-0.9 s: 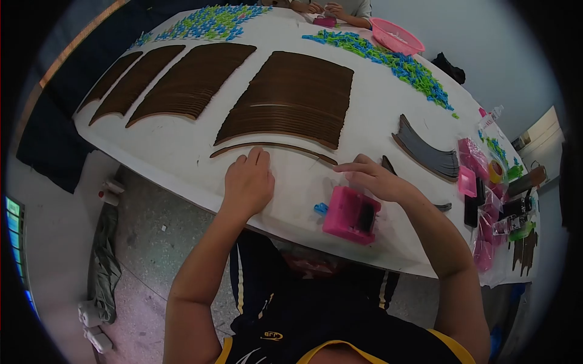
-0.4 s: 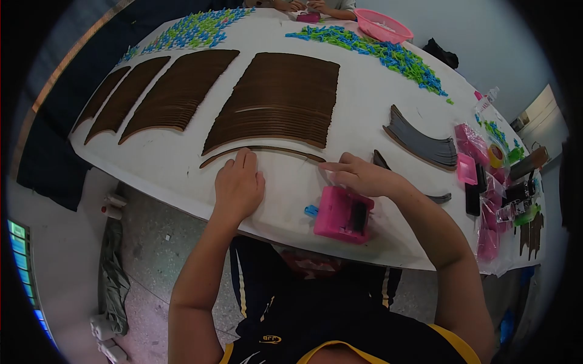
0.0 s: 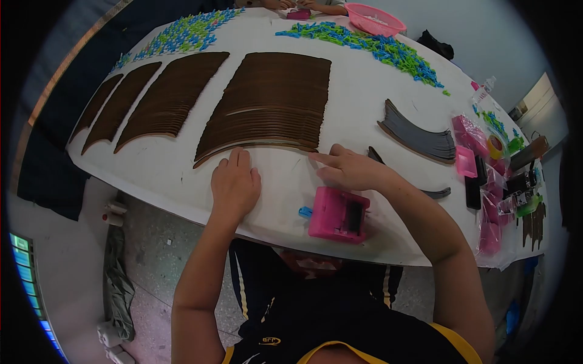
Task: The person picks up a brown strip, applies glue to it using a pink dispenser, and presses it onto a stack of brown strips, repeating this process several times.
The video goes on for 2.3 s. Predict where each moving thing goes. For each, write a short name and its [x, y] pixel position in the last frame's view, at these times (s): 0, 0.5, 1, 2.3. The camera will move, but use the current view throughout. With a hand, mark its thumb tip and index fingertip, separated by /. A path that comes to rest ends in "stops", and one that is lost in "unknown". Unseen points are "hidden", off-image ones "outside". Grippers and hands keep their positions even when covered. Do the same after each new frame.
left hand: [253, 172]/[246, 157] [264, 172]/[258, 155] [263, 170]/[257, 152] [229, 180]/[215, 169]
right hand: [321, 171]/[315, 157] [321, 173]/[315, 156] [321, 174]/[315, 155] [392, 176]/[386, 167]

